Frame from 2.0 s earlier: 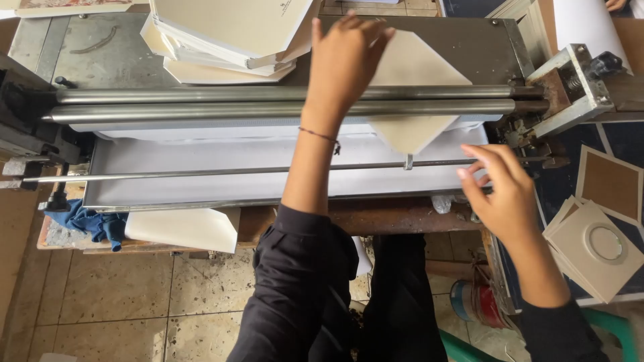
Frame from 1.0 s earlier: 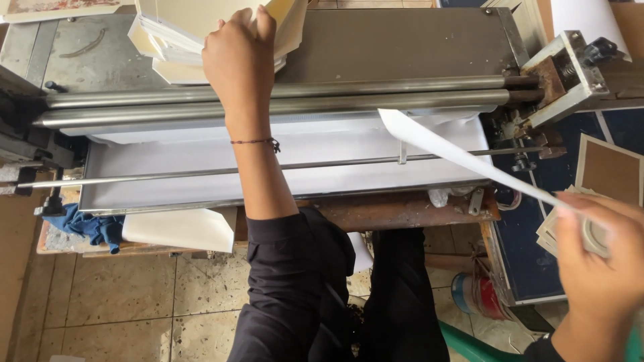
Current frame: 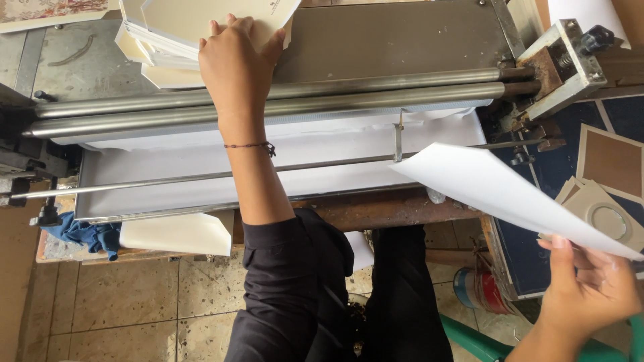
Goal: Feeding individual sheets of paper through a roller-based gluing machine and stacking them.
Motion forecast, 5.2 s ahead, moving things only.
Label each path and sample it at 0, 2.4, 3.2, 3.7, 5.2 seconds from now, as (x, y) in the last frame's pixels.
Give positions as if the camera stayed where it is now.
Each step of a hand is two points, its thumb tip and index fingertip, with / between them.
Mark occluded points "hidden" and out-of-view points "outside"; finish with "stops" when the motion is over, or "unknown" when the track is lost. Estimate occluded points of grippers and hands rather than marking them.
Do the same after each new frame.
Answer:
cream and white paper sheet with cut corners: (508, 199) (580, 27) outside stops
cream and white paper sheet with cut corners: (213, 12) outside outside (370, 31) (416, 175)
left hand: (281, 35)/(254, 41) (288, 40)/(257, 33) (378, 27)/(373, 20) (405, 70)/(367, 74) (264, 46)/(230, 19)
right hand: (562, 234)/(577, 234) (588, 83)/(589, 88) (598, 176)/(611, 160) (488, 209)/(489, 194) (502, 194)/(483, 204)

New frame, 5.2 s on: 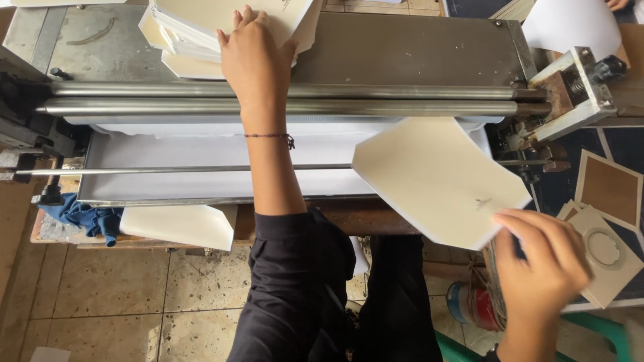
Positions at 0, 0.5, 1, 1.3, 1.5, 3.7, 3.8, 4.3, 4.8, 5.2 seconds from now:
cream and white paper sheet with cut corners: (439, 181) (499, 233) (485, 223) (483, 221) (481, 221) (597, 44) (600, 38) (603, 43) stops
cream and white paper sheet with cut corners: (226, 10) (220, 8) (245, 3) (248, 2) (250, 0) outside outside outside outside (366, 3)
left hand: (291, 44)/(261, 14) (285, 6)/(274, 28) (309, 34)/(288, 34) (308, 36)/(287, 29) (308, 37)/(287, 28) (311, 38)/(290, 22) (311, 41)/(291, 22) (297, 21)/(289, 3) (318, 17)/(308, 34) (391, 28)/(386, 25)
right hand: (516, 207)/(498, 215) (547, 241)/(557, 241) (529, 251)/(549, 250) (525, 254)/(543, 250) (521, 255)/(540, 251) (598, 88)/(602, 84) (591, 87)/(595, 81) (555, 221)/(544, 218) (526, 223)/(514, 238) (532, 226)/(508, 234)

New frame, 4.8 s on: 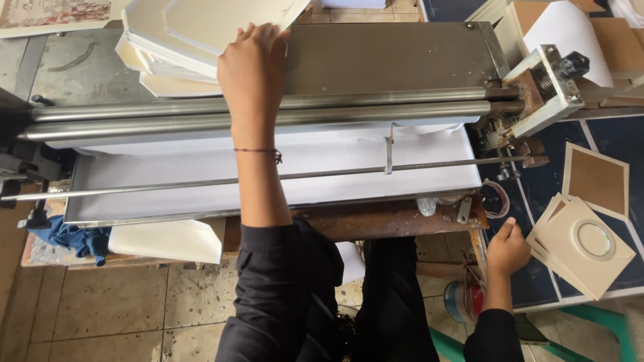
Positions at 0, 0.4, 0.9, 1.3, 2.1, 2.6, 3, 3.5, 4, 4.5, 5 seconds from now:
cream and white paper sheet with cut corners: (241, 14) (329, 16) (361, 40) (357, 48) (365, 64) (359, 56) (362, 56) (368, 60) (401, 70) (396, 73) (388, 70)
left hand: (285, 32)/(278, 48) (354, 39)/(351, 35) (375, 66)/(360, 80) (374, 83)/(365, 85) (371, 99)/(363, 80) (371, 92)/(351, 107) (373, 94)/(362, 106) (376, 100)/(375, 91) (402, 110)/(405, 97) (393, 115)/(395, 95) (387, 113)/(387, 93)

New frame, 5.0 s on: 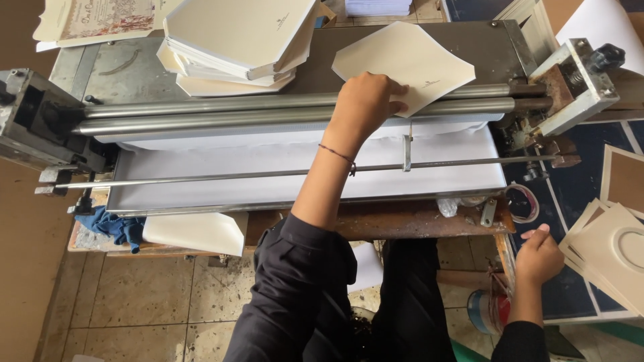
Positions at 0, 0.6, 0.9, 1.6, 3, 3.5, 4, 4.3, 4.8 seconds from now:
cream and white paper sheet with cut corners: (404, 66) (400, 66) (405, 65) (395, 54) (416, 139) (536, 131) outside (593, 10) (593, 10)
cream and white paper sheet with cut corners: (240, 26) (240, 26) (240, 26) (240, 26) (240, 26) (257, 0) outside outside (389, 36)
left hand: (403, 109)/(404, 89) (405, 109)/(405, 91) (409, 110)/(410, 90) (401, 92)/(395, 91) (277, 54)/(283, 58) (282, 25)/(284, 23) outside (354, 8)/outside (398, 73)/(389, 84)
right hand: (548, 225)/(525, 234) (549, 226)/(524, 235) (549, 226)/(525, 233) (547, 226)/(525, 235) (459, 180)/(453, 176) (597, 178)/(608, 180) outside (623, 95)/(633, 88) (545, 235)/(551, 229)

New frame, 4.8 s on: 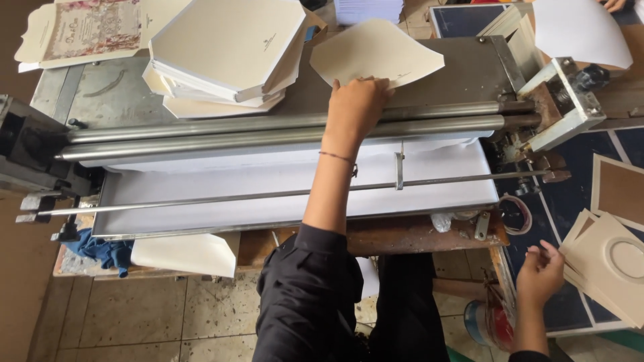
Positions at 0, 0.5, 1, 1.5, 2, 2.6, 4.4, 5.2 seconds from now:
cream and white paper sheet with cut corners: (377, 55) (399, 87) (408, 142) (420, 185) (560, 202) (552, 202) (628, 46) (628, 46)
cream and white paper sheet with cut corners: (227, 40) (227, 40) (227, 40) (199, 50) (253, 34) (359, 81) (368, 51) (383, 66)
left hand: (388, 90)/(379, 101) (405, 82)/(383, 67) (293, 65)/(249, 42) (259, 50)/(266, 62) (299, 36)/(308, 21) (363, 120)/(368, 115) (368, 90)/(374, 82) (392, 89)/(377, 107)
right hand: (538, 246)/(544, 240) (534, 223)/(540, 215) (434, 181)/(428, 174) (491, 230)/(473, 223) (569, 267)/(573, 277) (553, 269)/(558, 276) unknown

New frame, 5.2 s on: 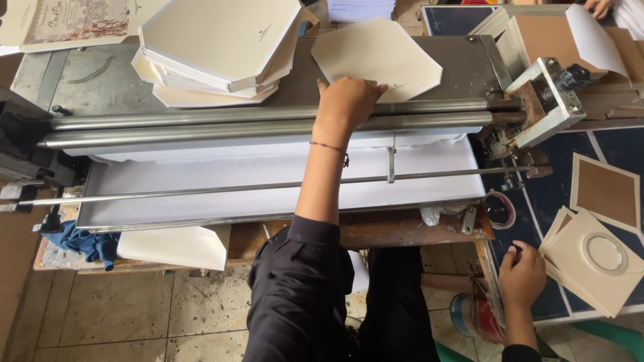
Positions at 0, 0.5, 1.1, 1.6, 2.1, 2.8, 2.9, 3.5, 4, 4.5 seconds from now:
cream and white paper sheet with cut corners: (376, 60) (394, 114) (409, 173) (503, 181) (445, 188) (444, 212) (442, 215) (439, 218) (448, 218) (447, 220)
cream and white paper sheet with cut corners: (219, 35) (219, 35) (219, 35) (261, 11) (316, 26) (383, 44) (378, 53) (365, 65) (371, 72) (371, 78)
left hand: (384, 84)/(369, 102) (280, 44)/(267, 25) (258, 74)/(251, 67) (246, 70)/(240, 72) unknown
right hand: (513, 248)/(516, 241) (482, 222)/(488, 211) (454, 218)/(441, 213) (514, 254)/(521, 248) (473, 260)/(476, 246) (471, 276)/(475, 264) (470, 278)/(474, 265) (467, 279)/(474, 268) (478, 280)/(480, 266) (479, 280)/(486, 277)

